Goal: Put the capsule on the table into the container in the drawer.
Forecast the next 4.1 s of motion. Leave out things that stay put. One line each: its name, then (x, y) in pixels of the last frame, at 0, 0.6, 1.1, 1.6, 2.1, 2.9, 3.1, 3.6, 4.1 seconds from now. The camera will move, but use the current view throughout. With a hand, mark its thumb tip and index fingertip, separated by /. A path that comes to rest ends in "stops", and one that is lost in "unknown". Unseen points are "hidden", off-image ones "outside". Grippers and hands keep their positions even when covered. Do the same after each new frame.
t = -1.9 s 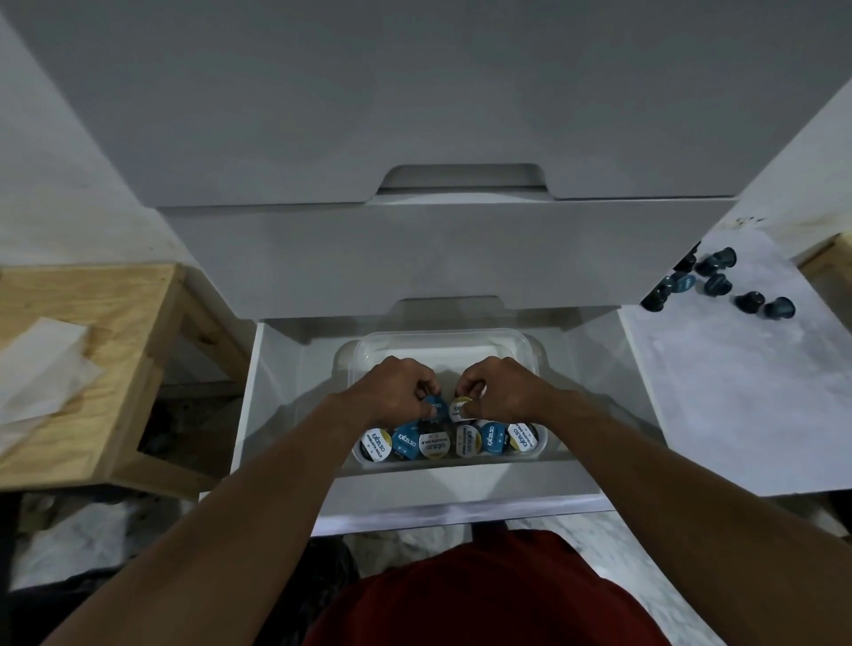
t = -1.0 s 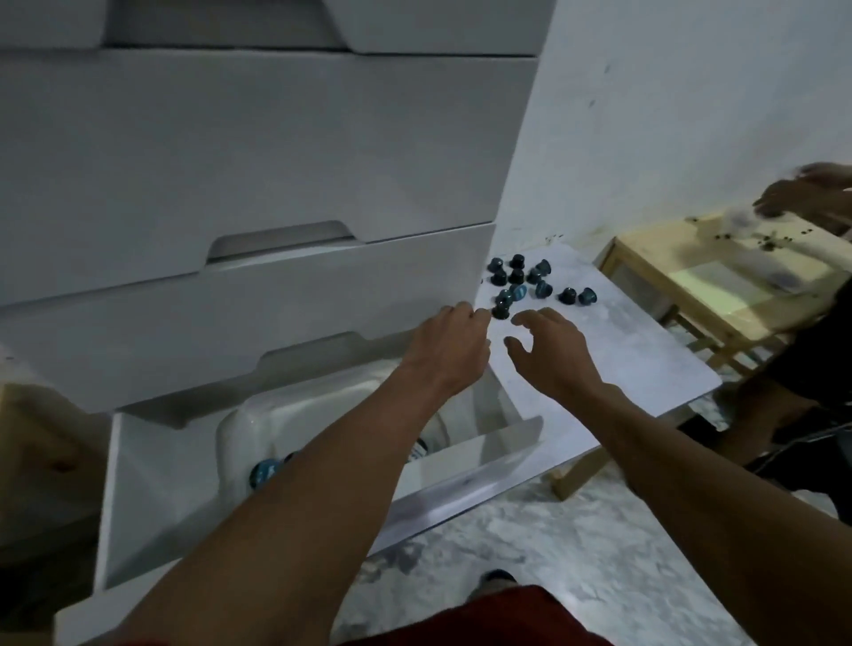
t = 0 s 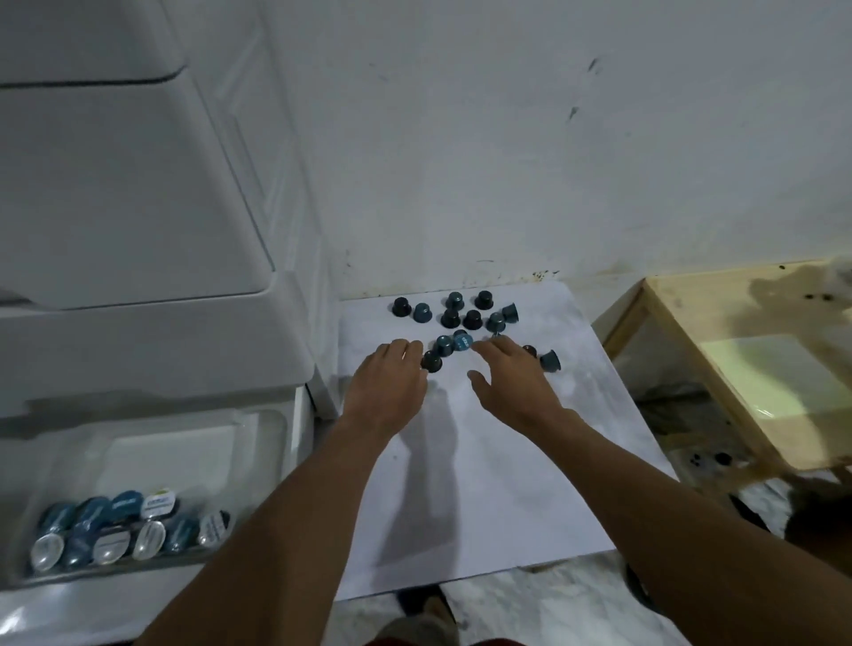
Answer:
blue-lidded coffee capsule: (431, 361) (431, 361) (420, 350) (416, 336) (449, 372) (342, 478) (246, 493) (55, 500) (146, 467)
blue-lidded coffee capsule: (443, 346) (443, 346) (439, 342) (448, 327) (504, 370) (419, 454) (324, 460) (165, 494) (200, 454)
left hand: (415, 384)/(411, 365) (432, 344)/(426, 340) (418, 343)/(415, 339) (419, 340)/(416, 318) (456, 383)/(449, 357) (374, 490)/(343, 451) (276, 512)/(242, 466) (70, 525)/(50, 479) (147, 491)/(148, 450)
right hand: (472, 370)/(474, 341) (453, 342)/(445, 326) (439, 337)/(438, 331) (447, 333)/(449, 316) (500, 383)/(506, 367) (408, 484)/(402, 436) (308, 490)/(306, 436) (133, 526)/(148, 468) (178, 478)/(189, 433)

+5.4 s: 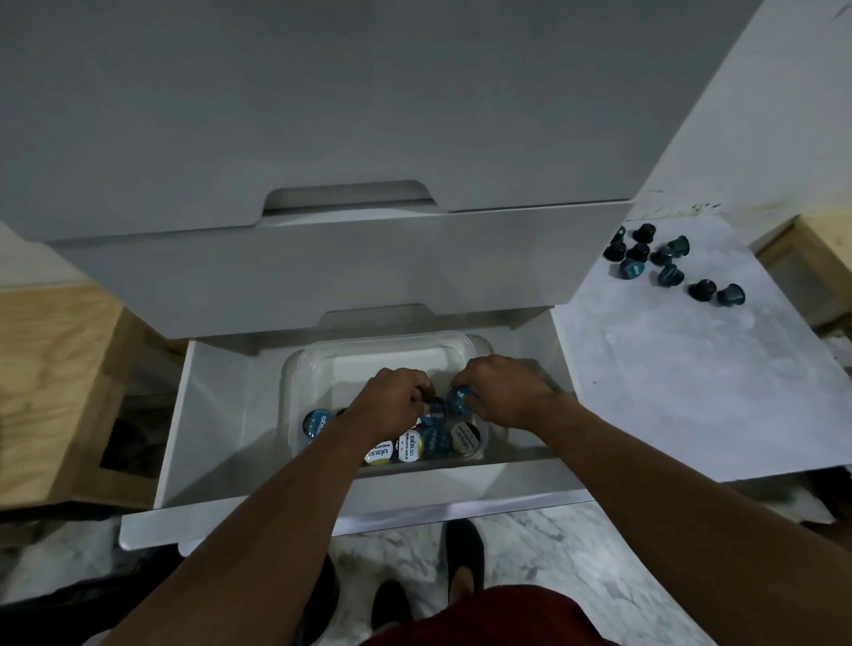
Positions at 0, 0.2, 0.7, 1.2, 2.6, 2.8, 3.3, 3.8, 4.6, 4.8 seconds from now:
blue-lidded coffee capsule: (702, 290) (702, 290) (702, 290) (702, 290) (702, 290) (702, 290) (706, 292) (732, 285) (771, 338) (758, 372)
white-lidded coffee capsule: (731, 294) (731, 294) (731, 294) (731, 294) (731, 294) (731, 294) (731, 291) (761, 286) (835, 344) (835, 381)
left hand: (422, 407)/(432, 394) (426, 408)/(434, 395) (420, 395)/(425, 384) (469, 373)/(461, 345) (763, 322)/(759, 302) (732, 302)/(734, 292) (702, 294)/(710, 284) (736, 288)/(732, 277) (808, 346)/(778, 322) (799, 387)/(761, 340)
right hand: (462, 392)/(450, 380) (462, 396)/(455, 385) (463, 388)/(457, 380) (528, 373)/(528, 349) (828, 307)/(822, 289) (784, 294)/(773, 277) (735, 286)/(722, 281) (760, 291)/(758, 279) (833, 349)/(816, 318) (835, 392)/(828, 350)

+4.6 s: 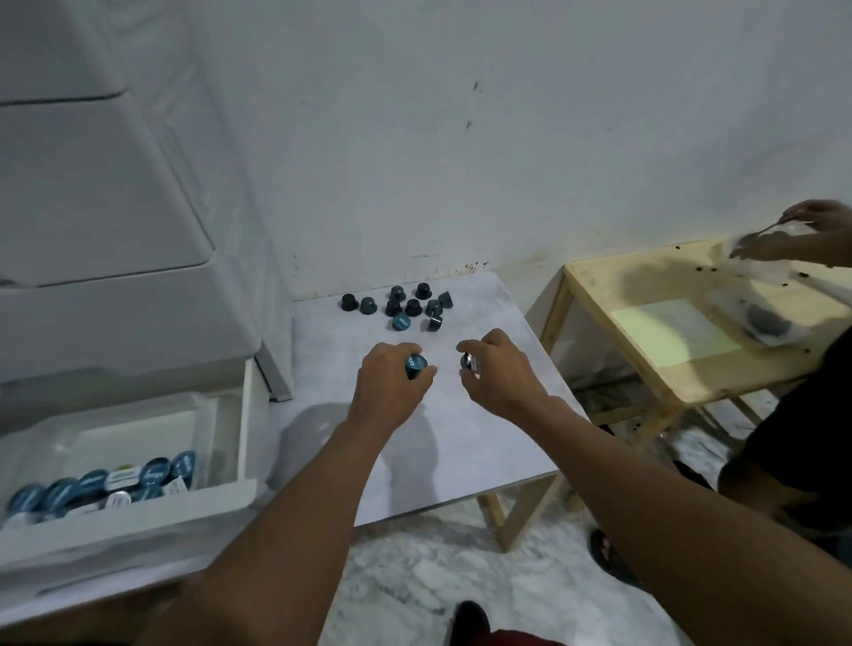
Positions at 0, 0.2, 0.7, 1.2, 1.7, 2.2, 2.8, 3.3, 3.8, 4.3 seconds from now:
blue-lidded coffee capsule: (415, 364) (380, 392) (280, 426) (90, 463) outside (6, 457) (44, 461) (46, 466) stops
white-lidded coffee capsule: (469, 362) (442, 392) (336, 415) (166, 437) (16, 447) (56, 442) (80, 450) (83, 452) (80, 458) (77, 462)
left hand: (430, 366)/(419, 350) (398, 400)/(377, 365) (299, 441)/(278, 408) (108, 472)/(82, 443) outside outside/(6, 444) (26, 471)/(45, 438) (23, 468)/(44, 447) (25, 469)/(43, 454) outside/(19, 432)
right hand: (462, 367)/(457, 344) (435, 401)/(439, 367) (328, 431)/(319, 390) (161, 451)/(159, 418) (2, 464)/(10, 425) (43, 455)/(54, 427) (66, 465)/(81, 436) (75, 459)/(84, 436) (62, 467)/(78, 443) (63, 466)/(79, 437)

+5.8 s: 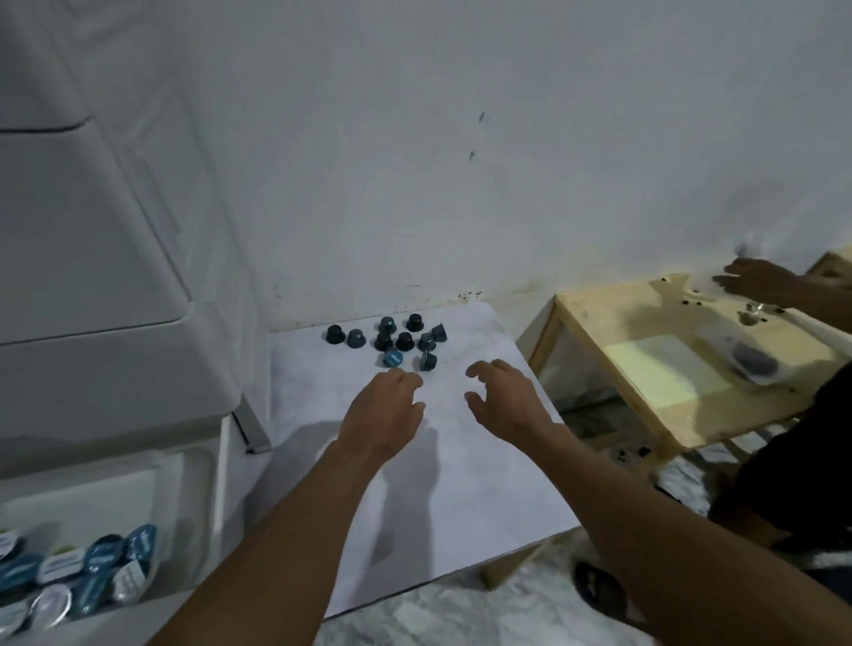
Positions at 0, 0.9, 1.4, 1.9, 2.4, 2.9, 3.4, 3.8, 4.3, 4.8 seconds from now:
blue-lidded coffee capsule: (393, 358) (395, 355) (394, 358) (392, 362) (380, 366) (238, 443) outside outside outside (27, 525)
blue-lidded coffee capsule: (427, 361) (430, 354) (430, 360) (433, 363) (426, 364) (301, 424) (44, 535) (42, 510) (77, 504) (81, 513)
left hand: (421, 395)/(419, 372) (381, 381)/(399, 362) (380, 380)/(397, 355) (394, 366)/(392, 346) (396, 374)/(377, 351) (260, 458)/(249, 436) outside outside outside/(23, 489) (30, 533)/(52, 496)
right hand: (466, 390)/(467, 370) (430, 365)/(422, 355) (435, 372)/(430, 367) (428, 368)/(428, 350) (417, 377)/(419, 345) (285, 446)/(295, 403) (20, 571)/(34, 514) (26, 535)/(29, 490) (61, 528)/(73, 490) (68, 516)/(82, 490)

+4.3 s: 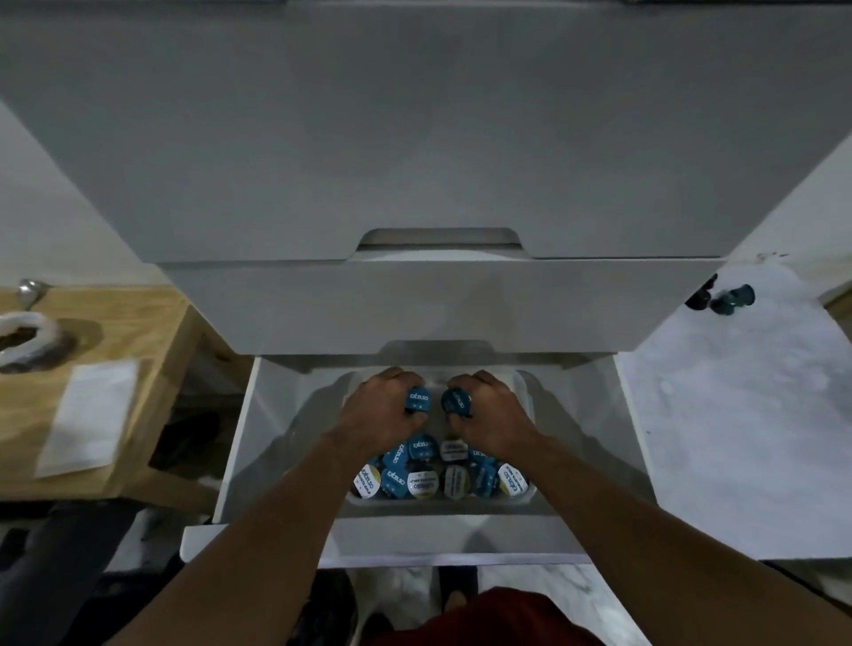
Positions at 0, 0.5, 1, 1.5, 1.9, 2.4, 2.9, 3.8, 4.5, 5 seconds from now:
blue-lidded coffee capsule: (418, 400) (421, 408) (421, 412) (421, 421) stops
blue-lidded coffee capsule: (455, 401) (454, 408) (452, 406) (452, 418) stops
left hand: (423, 410)/(426, 379) (426, 416)/(426, 387) (397, 409)/(417, 393) (419, 422)/(422, 403) (419, 422)/(423, 400) (417, 387)/(412, 369) (566, 426)/(548, 400) outside (760, 292)/(752, 284) (733, 297)/(730, 293)
right hand: (454, 419)/(450, 388) (453, 410)/(450, 388) (451, 406)/(447, 388) (451, 420)/(446, 402) (449, 422)/(448, 400) (470, 398)/(469, 375) (630, 424)/(643, 389) outside (774, 294)/(763, 274) (747, 291)/(737, 279)

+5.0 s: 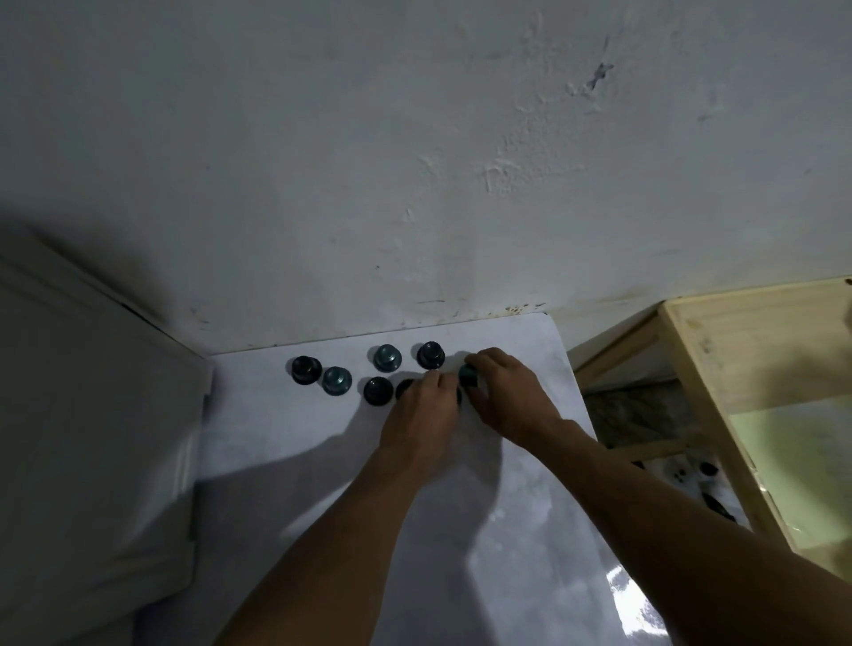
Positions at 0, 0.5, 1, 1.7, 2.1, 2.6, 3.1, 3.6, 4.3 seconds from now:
blue-lidded coffee capsule: (455, 396) (447, 426) (430, 634) outside outside outside outside outside outside
white-lidded coffee capsule: (469, 376) (493, 403) (520, 576) outside outside outside outside outside outside
left hand: (448, 393)/(451, 382) (453, 422)/(439, 392) (456, 617)/(428, 554) outside outside outside outside outside outside
right hand: (468, 380)/(466, 356) (485, 411)/(484, 368) (496, 598)/(495, 533) outside outside outside outside outside outside

